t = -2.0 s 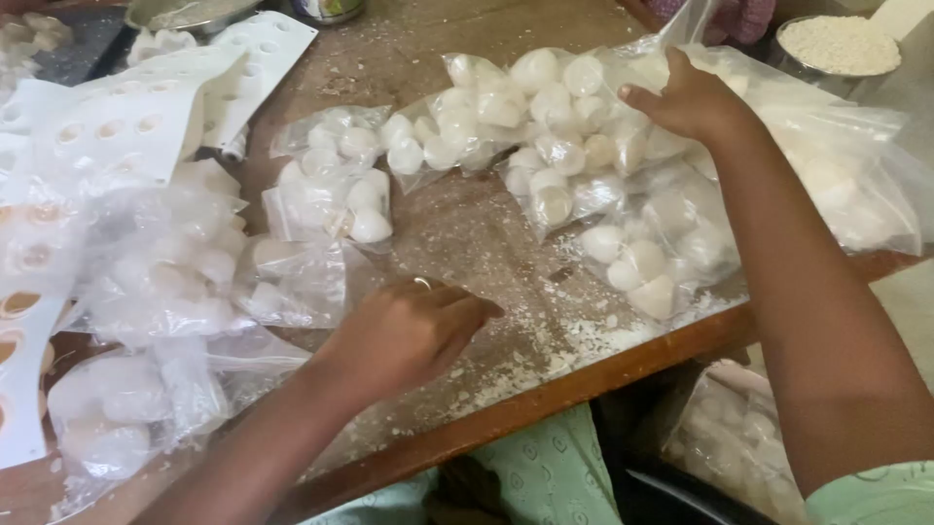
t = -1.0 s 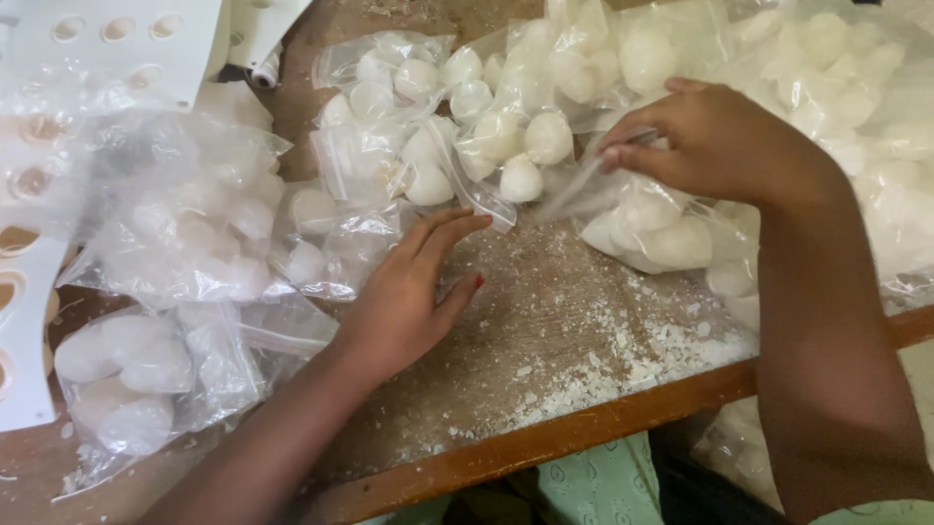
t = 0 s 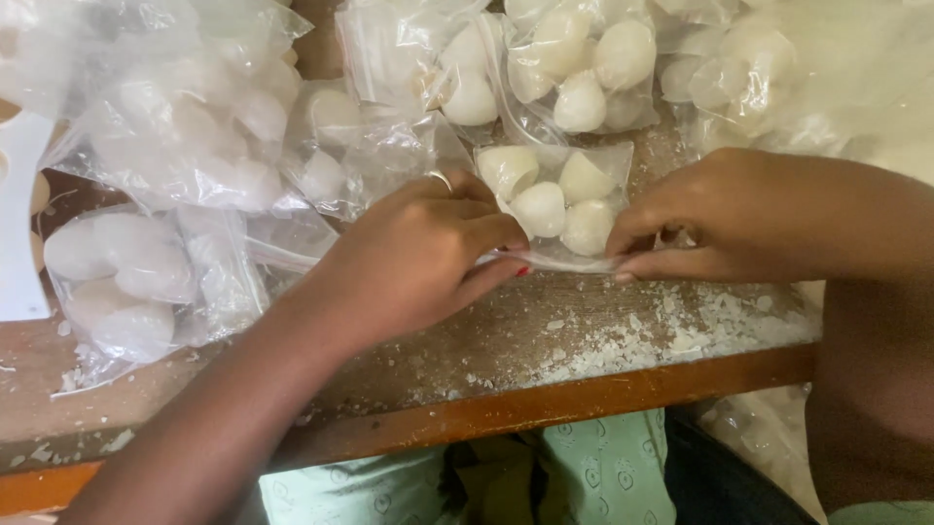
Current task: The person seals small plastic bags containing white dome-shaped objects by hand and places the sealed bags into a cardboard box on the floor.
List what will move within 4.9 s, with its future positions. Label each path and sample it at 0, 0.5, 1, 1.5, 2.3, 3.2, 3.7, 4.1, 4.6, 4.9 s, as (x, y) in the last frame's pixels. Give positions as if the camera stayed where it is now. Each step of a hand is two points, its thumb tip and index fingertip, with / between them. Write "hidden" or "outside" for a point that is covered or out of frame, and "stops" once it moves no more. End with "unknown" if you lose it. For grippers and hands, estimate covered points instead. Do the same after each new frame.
small zip bag of white domes: (552, 204) (548, 205) (546, 198) (540, 199) (538, 175) (519, 169) (521, 174) (509, 177) (510, 170) (518, 169)
left hand: (529, 260)/(526, 248) (511, 270)/(506, 269) (506, 253)/(504, 256) (513, 256)/(497, 262) (489, 176)/(491, 154) (495, 202)/(497, 183) (489, 207)/(491, 192) (479, 185)/(485, 165) (508, 218)/(484, 165) (495, 206)/(486, 183)
right hand: (633, 289)/(615, 274) (615, 275)/(622, 248) (578, 276)/(575, 215) (569, 273)/(566, 226) (588, 217)/(596, 179) (551, 227)/(546, 210) (576, 212)/(588, 202) (547, 249)/(551, 187) (549, 214)/(553, 177) (560, 219)/(562, 195)

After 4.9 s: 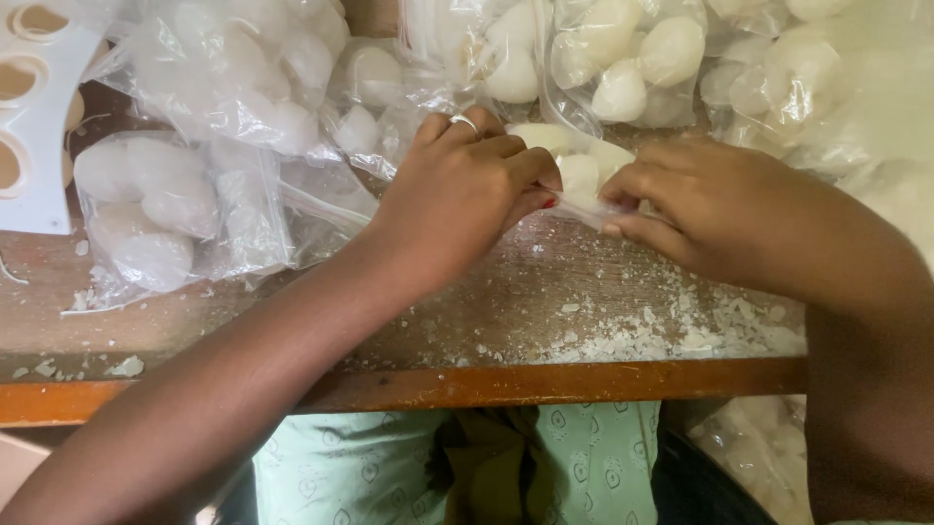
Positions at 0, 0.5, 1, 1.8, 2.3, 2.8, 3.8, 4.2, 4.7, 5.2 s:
small zip bag of white domes: (576, 172) (586, 169) (549, 160) (573, 159) (564, 137) (906, 339) (759, 408) (759, 410) (751, 411) (741, 419)
left hand: (550, 205)/(543, 182) (541, 181)/(535, 161) (516, 197)/(521, 173) (526, 189)/(528, 172) (490, 147)/(520, 137) outside/(933, 306) (716, 389)/(716, 391) (712, 402)/(716, 395) (724, 434)/(747, 383) (710, 457)/(724, 407)
right hand: (612, 226)/(614, 204) (647, 179)/(654, 145) (579, 206)/(585, 176) (616, 232)/(606, 174) (641, 166)/(634, 150) outside (771, 454)/(759, 430) (758, 452)/(760, 415) (739, 424)/(751, 394) (719, 437)/(735, 403)

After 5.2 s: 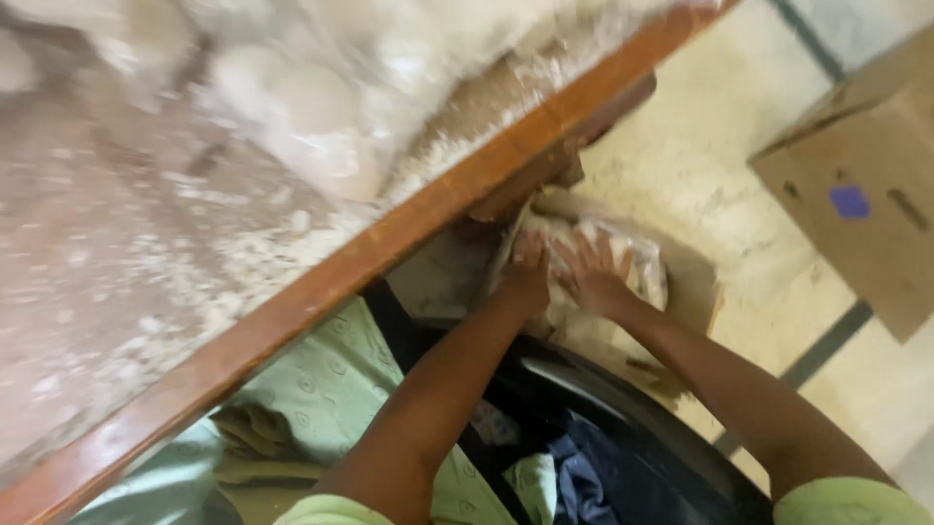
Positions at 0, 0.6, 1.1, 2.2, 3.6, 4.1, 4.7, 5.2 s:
small zip bag of white domes: hidden outside outside outside (10, 150) (0, 143) (16, 145) (3, 152)
left hand: (556, 299)/(549, 249) (383, 343)/(401, 292) (57, 233)/(88, 217) outside outside/(15, 203) outside/(27, 191) outside/(18, 185) outside
right hand: (557, 277)/(557, 239) outside outside (89, 215)/(104, 189) (47, 221)/(98, 178) (24, 230)/outside (55, 180)/(105, 162) (53, 228)/(0, 144)

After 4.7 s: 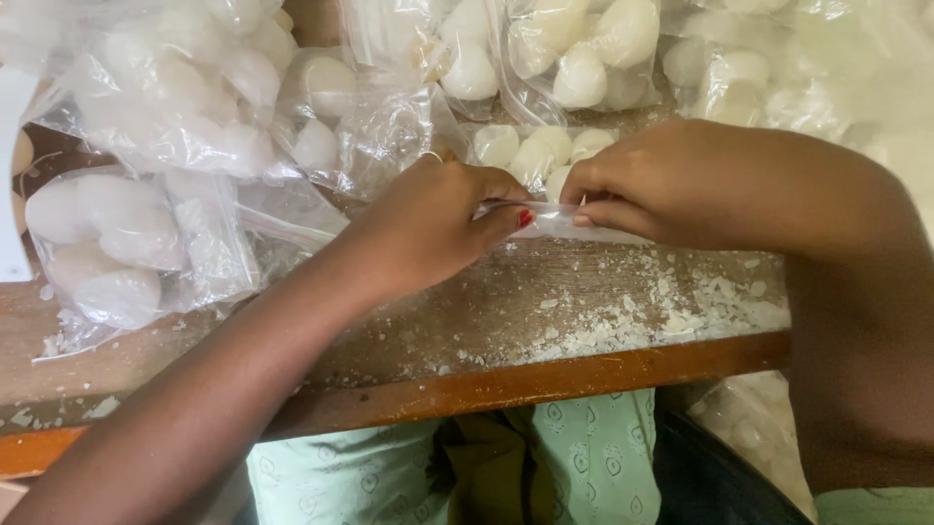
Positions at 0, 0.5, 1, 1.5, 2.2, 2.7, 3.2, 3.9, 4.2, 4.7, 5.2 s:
small zip bag of white domes: (543, 175) (543, 179) (542, 179) (553, 177) (566, 166) (595, 197) (911, 465) (762, 483) (759, 476) (735, 456) hidden
left hand: (525, 219)/(530, 201) (513, 193)/(525, 178) (532, 229)/(529, 185) (530, 200)/(522, 195) (521, 192)/(505, 169) (580, 172)/(564, 127) outside (721, 456)/(716, 455) (737, 472)/(741, 465) (704, 468)/(712, 460) (796, 495)/(812, 482)
right hand: (587, 220)/(594, 213) (579, 253)/(575, 185) (576, 206)/(588, 191) (599, 259)/(625, 191) (613, 179)/(620, 162) unknown

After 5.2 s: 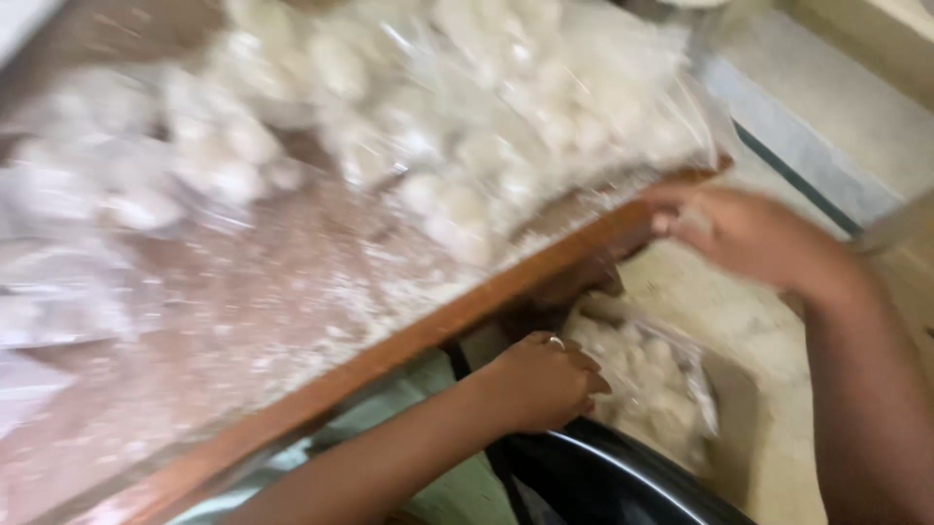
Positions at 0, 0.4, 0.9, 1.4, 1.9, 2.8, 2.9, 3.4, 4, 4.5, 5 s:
small zip bag of white domes: hidden (582, 68) (490, 15) (263, 124) (135, 177) (222, 237) (224, 237) (231, 228) (230, 227) (220, 231) (230, 231)
left hand: (585, 413)/(599, 396) (311, 341)/(332, 332) (227, 314)/(243, 295) (132, 179)/(119, 130) (41, 164)/(52, 154) (172, 272)/(191, 270) (179, 269)/(196, 267) (222, 280)/(213, 265) (225, 267)/(219, 250) (206, 251)/(211, 231) (214, 250)/(225, 231)
right hand: (658, 230)/(640, 202) (565, 15)/outside (455, 64)/(458, 57) outside (214, 124)/(229, 92) (275, 288)/(260, 244) (272, 290)/(259, 244) (273, 259)/(285, 241) (266, 269)/(275, 245) (266, 274)/(252, 238) (279, 256)/(280, 234)

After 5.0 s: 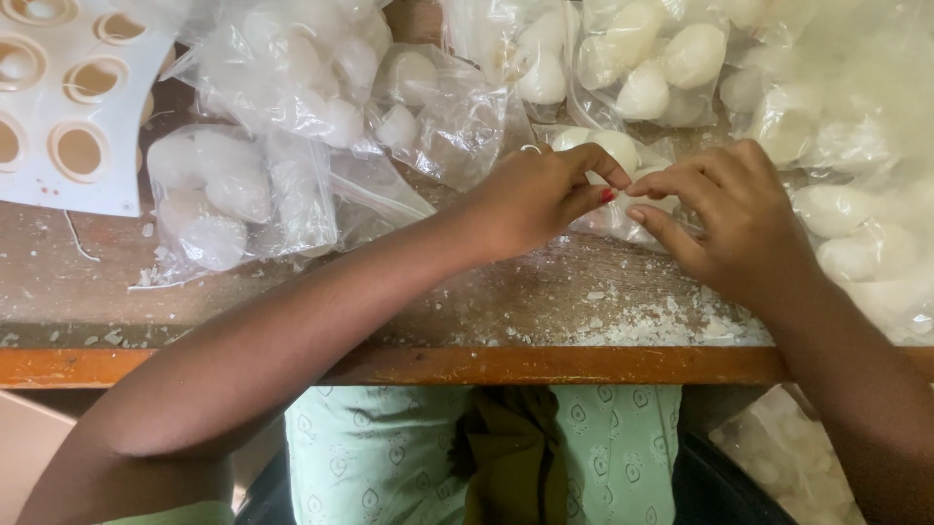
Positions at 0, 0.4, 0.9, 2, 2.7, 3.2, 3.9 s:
small zip bag of white domes: (610, 178) (619, 177) (621, 174) outside (752, 509) (757, 497) hidden
left hand: (616, 197)/(618, 179) (604, 186)/(608, 173) (600, 200)/(596, 179) outside (721, 471)/(733, 455) (736, 484)/(734, 471) outside
right hand: (637, 225)/(649, 204) (622, 243)/(643, 206) (658, 237)/(669, 199) unknown

